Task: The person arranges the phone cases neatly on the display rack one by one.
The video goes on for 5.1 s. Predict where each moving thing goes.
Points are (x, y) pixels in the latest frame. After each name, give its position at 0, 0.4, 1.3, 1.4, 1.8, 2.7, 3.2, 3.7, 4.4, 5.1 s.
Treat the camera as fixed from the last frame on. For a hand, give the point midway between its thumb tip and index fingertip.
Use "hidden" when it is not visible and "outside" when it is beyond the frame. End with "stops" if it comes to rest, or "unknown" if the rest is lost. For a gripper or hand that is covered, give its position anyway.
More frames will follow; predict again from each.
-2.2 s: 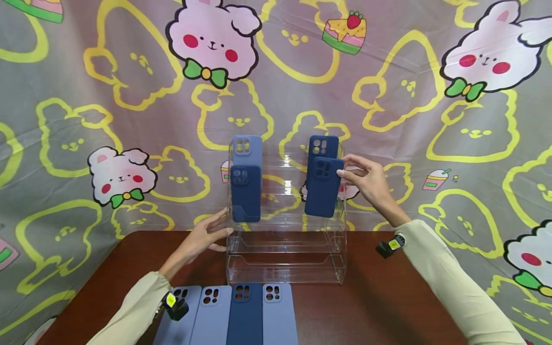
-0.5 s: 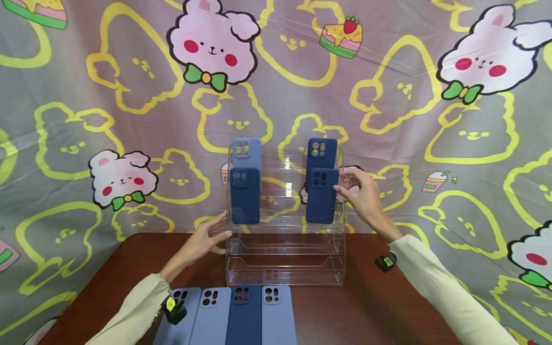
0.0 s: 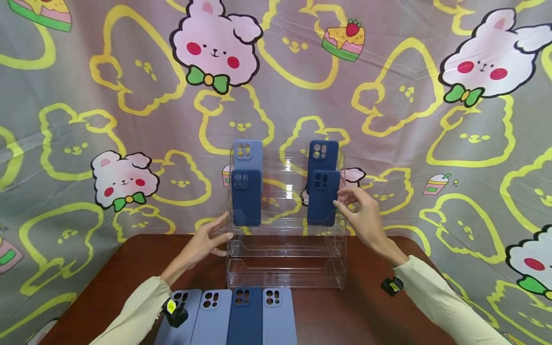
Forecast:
light blue phone case: (279, 319) (279, 319) (279, 319) (279, 319) (279, 319) (286, 326) (286, 314) (292, 281) (279, 219) (249, 226)
right hand: (336, 199) (319, 228) (286, 290) (285, 292) (281, 306) (292, 310) (291, 289) (298, 254) (289, 199) (257, 208)

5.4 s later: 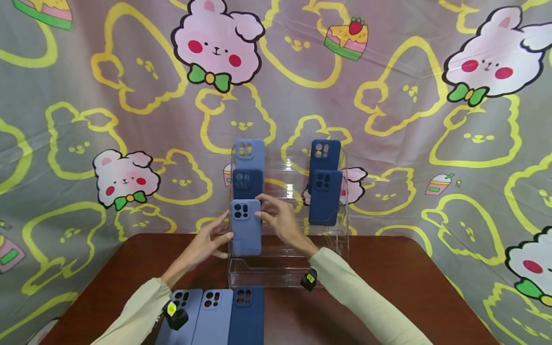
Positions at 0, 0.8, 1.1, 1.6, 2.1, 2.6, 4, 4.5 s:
dark blue phone case: (247, 319) (247, 319) (247, 319) (247, 319) (247, 319) (247, 319) (255, 330) (265, 329)
right hand: (254, 207) (258, 208) (262, 212) (261, 241) (255, 294) (253, 310) (263, 317) (270, 304)

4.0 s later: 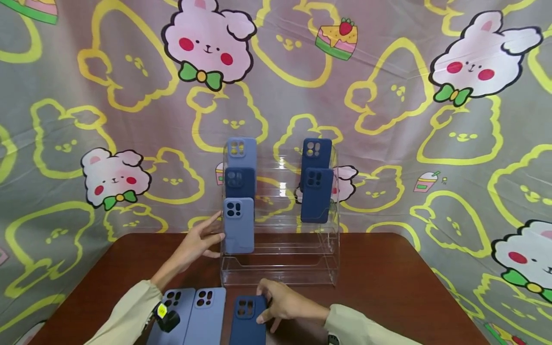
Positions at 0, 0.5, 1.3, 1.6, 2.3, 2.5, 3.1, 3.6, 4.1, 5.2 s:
dark blue phone case: (248, 327) (257, 326) (290, 259) (307, 228) (316, 220) (317, 224) stops
left hand: (223, 222) (222, 223) (222, 223) (223, 224) (223, 223) (223, 223) (223, 223) (222, 223) (222, 223) (183, 268)
right hand: (256, 314) (262, 301) (301, 228) (320, 204) (326, 198) (325, 203) (329, 202) (342, 210) (335, 229) (335, 230)

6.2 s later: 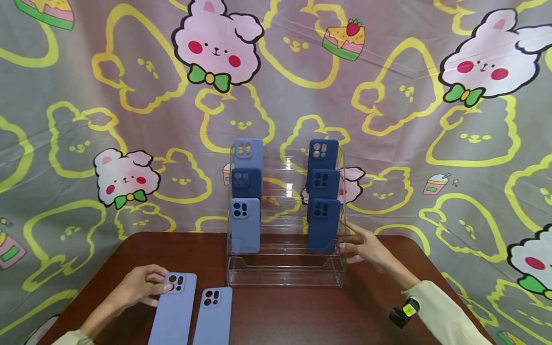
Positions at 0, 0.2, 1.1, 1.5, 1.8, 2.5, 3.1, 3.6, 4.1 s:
light blue phone case: (173, 310) (171, 307) (223, 240) (243, 246) (242, 235) (245, 255) stops
left hand: (171, 282) (169, 275) (208, 219) (228, 223) (228, 217) (233, 237) (231, 237) (219, 238) (211, 257)

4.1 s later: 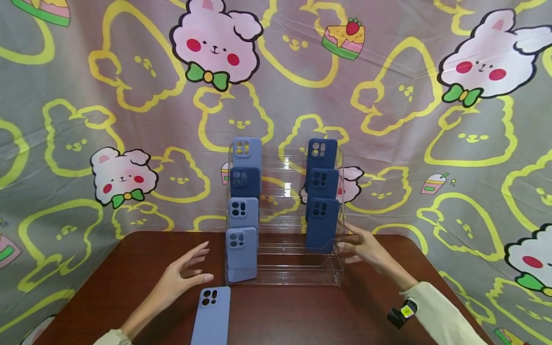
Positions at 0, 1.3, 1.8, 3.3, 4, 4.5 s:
light blue phone case: (211, 319) (214, 320) (222, 308) (319, 251) (323, 256) (322, 256)
left hand: (210, 257) (206, 304) (219, 278) (311, 229) (316, 237) unknown

